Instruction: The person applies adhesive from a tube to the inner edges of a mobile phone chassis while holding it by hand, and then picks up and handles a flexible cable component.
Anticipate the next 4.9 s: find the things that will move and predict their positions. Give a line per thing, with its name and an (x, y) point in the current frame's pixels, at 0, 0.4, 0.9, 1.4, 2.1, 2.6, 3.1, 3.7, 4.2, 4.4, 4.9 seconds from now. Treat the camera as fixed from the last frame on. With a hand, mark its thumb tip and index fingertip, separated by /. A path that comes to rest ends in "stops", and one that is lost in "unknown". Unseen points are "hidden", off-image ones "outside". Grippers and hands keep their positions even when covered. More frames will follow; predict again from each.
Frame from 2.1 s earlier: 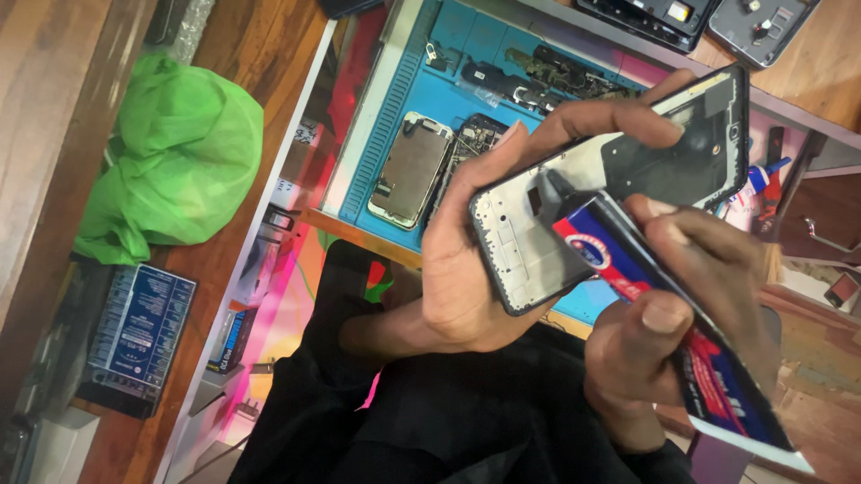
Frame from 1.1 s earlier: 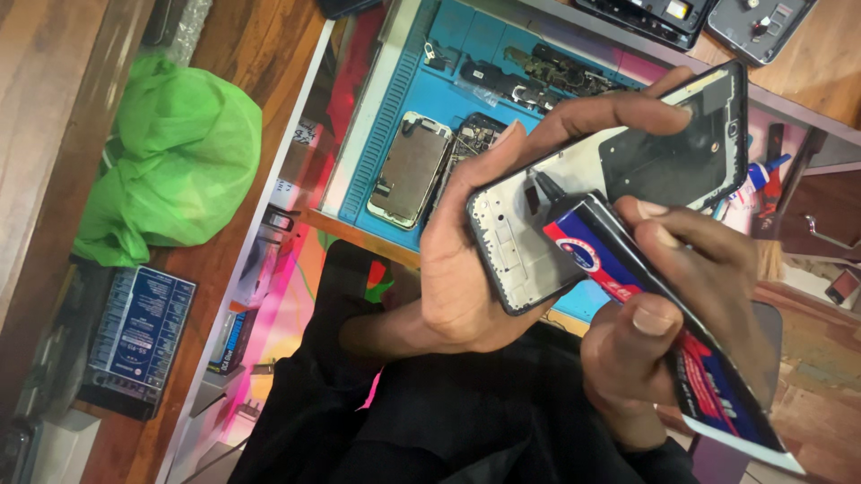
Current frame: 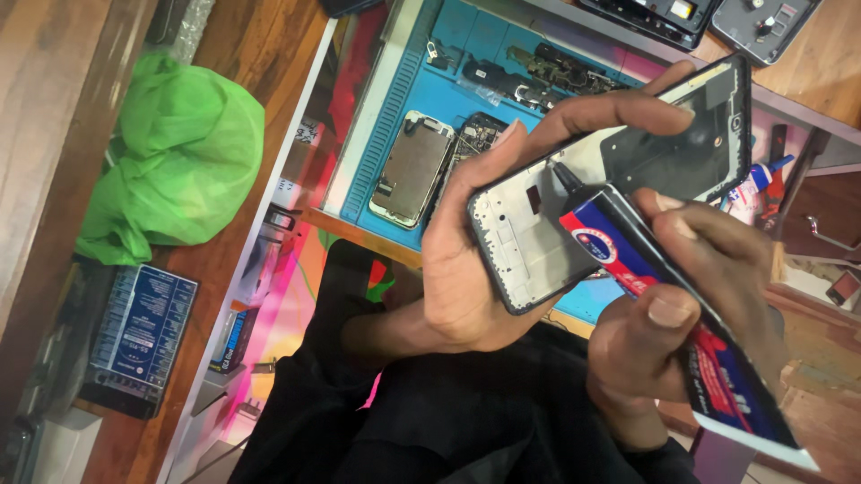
left hand: (499, 117)/(646, 110) (501, 118)/(647, 114) (505, 114)/(640, 130) (501, 120)/(643, 131) (503, 120)/(655, 122) (499, 125)/(662, 113) (499, 121)/(656, 109) (500, 121)/(654, 112) (497, 124)/(649, 114) (497, 122)/(649, 109) (499, 121)/(648, 72)
right hand: (673, 287)/(667, 226) (677, 285)/(663, 227) (683, 290)/(671, 226) (680, 290)/(674, 228) (685, 297)/(674, 231) (679, 289)/(678, 228) (685, 283)/(679, 226) (688, 289)/(685, 225) (696, 287)/(692, 225) stops

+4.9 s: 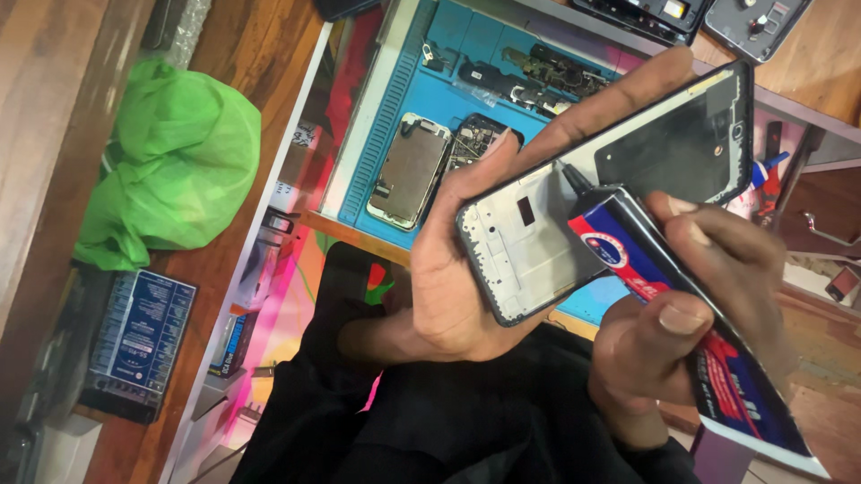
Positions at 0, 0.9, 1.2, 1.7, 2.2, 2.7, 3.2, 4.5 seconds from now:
blue and red adhesive tube: (685, 311) (694, 304) (694, 303) (692, 304) (692, 306) (700, 298) (707, 290) (704, 300)
right hand: (691, 292)/(692, 225) (702, 285)/(702, 217) (705, 286)/(701, 216) (702, 284)/(704, 216) (702, 284)/(702, 214) (706, 282)/(700, 213) (716, 281)/(719, 204) (722, 284)/(722, 211)

